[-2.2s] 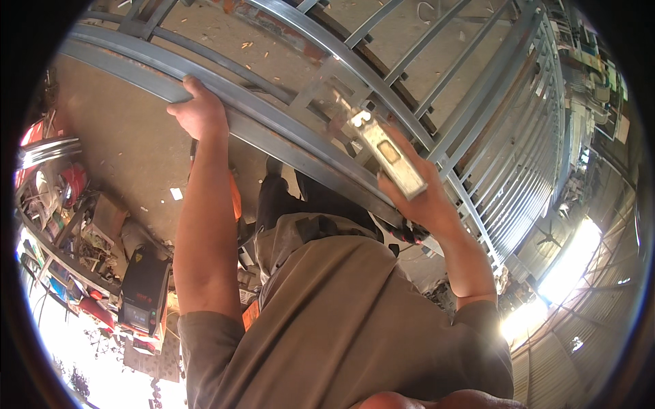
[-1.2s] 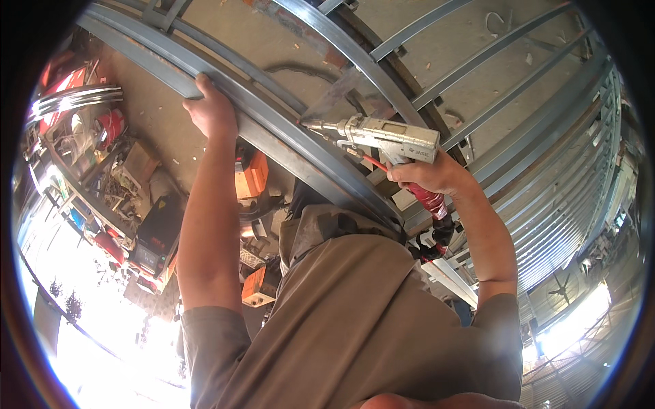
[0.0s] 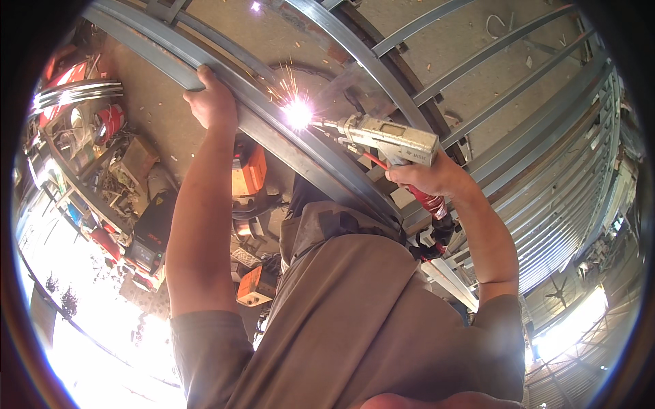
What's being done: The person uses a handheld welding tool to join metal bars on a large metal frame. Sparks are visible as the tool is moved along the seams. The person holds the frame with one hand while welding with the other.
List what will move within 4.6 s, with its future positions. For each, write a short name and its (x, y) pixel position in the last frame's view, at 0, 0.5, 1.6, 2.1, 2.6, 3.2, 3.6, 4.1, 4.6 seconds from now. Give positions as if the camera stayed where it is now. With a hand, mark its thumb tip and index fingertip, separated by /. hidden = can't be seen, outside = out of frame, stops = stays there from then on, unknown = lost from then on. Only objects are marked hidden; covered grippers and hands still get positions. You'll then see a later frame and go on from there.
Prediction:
silver handheld welding gun: (390, 138) (405, 145) (413, 175) (414, 177) (414, 182) (436, 213) (409, 243) (429, 250) (422, 279)
left hand: (203, 66)/(195, 90) (203, 66)/(195, 91) (200, 65)/(192, 90) (200, 65)/(190, 90) (200, 64)/(191, 91) (213, 61)/(204, 82) (226, 57)/(214, 69) (305, 164)/(292, 148) (413, 173)/(429, 153)
right hand: (388, 175)/(379, 148) (405, 185)/(395, 160) (414, 209)/(404, 179) (414, 212)/(405, 181) (413, 215)/(407, 189) (412, 243)/(417, 218) (387, 262)/(411, 233) (407, 258)/(434, 245) (406, 284)/(431, 272)

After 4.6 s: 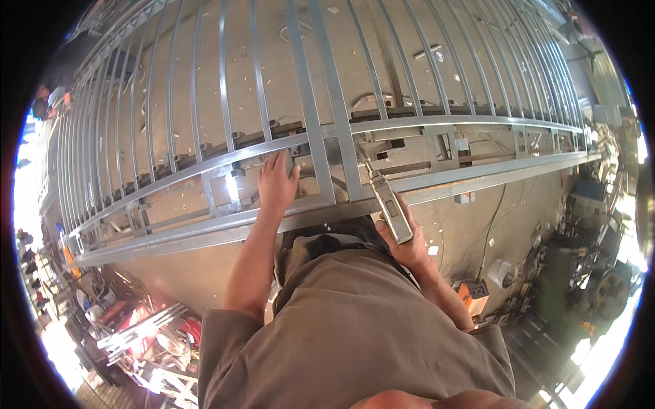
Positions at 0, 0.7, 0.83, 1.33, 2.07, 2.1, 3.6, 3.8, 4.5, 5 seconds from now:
silver handheld welding gun: (390, 208) (313, 190) (312, 188) (306, 186) (303, 187) (303, 187) (306, 197) (310, 204) (353, 206) (367, 200)
left hand: (296, 169)/(284, 151) (280, 180)/(278, 154) (281, 182)/(280, 155) (283, 185)/(283, 158) (283, 187)/(284, 160) (283, 187)/(283, 160) (282, 185)/(282, 159) (280, 185)/(281, 160) (325, 135)/(326, 123) (325, 133)/(320, 129)
right hand: (378, 226)/(393, 194) (305, 206)/(323, 177) (302, 202)/(321, 174) (296, 203)/(315, 172) (295, 199)/(313, 174) (295, 199)/(313, 174) (294, 212)/(315, 182) (298, 220)/(320, 189) (340, 220)/(361, 189) (356, 215)/(374, 183)

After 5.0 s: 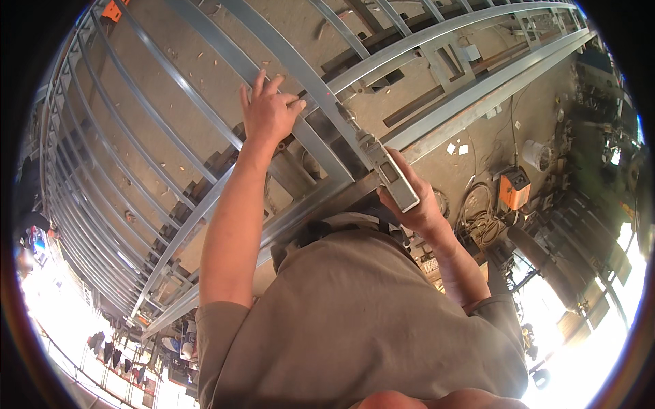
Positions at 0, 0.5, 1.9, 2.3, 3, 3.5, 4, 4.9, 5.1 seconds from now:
silver handheld welding gun: (388, 173) (410, 189) (429, 205) (423, 207) (422, 204) (310, 171) (297, 164) (293, 171) (295, 170)
left hand: (302, 103)/(294, 99) (317, 130)/(304, 126) (303, 190)/(287, 193) (309, 181)/(289, 189) (299, 182)/(294, 190) (308, 184)/(306, 192) (322, 186)/(315, 193) (324, 183)/(317, 190) (323, 187)/(319, 188)
right hand: (381, 193)/(388, 149) (396, 208)/(411, 168) (424, 224)/(421, 189) (418, 226)/(413, 190) (425, 241)/(408, 182) (321, 205)/(340, 174) (310, 193)/(326, 179) (305, 200)/(316, 185) (307, 197)/(317, 184)

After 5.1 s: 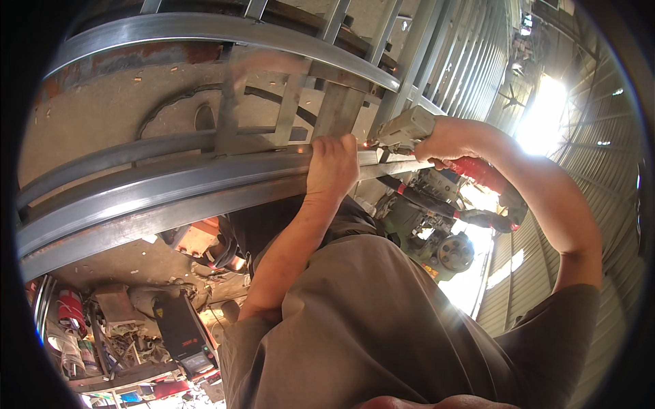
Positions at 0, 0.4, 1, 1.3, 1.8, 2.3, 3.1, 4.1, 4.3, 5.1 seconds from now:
silver handheld welding gun: (406, 128) (406, 127) (406, 126) (408, 126) (410, 127) (413, 129) (415, 132) (421, 172) (421, 184) (387, 198)
left hand: (347, 150)/(342, 147) (347, 150)/(342, 149) (351, 153)/(344, 144) (350, 151)/(345, 148) (350, 151)/(345, 148) (350, 151)/(343, 147) (343, 144)/(336, 142) (329, 135)/(322, 139) (327, 133)/(318, 136) (314, 127)/(305, 120)
right hand: (421, 157)/(423, 153) (419, 156)/(421, 151) (420, 156)/(429, 158) (422, 156)/(434, 161) (426, 158)/(438, 163) (425, 161)/(432, 161) (429, 163)/(429, 158) (424, 199)/(417, 168) (421, 208)/(419, 171) (385, 209)/(394, 183)

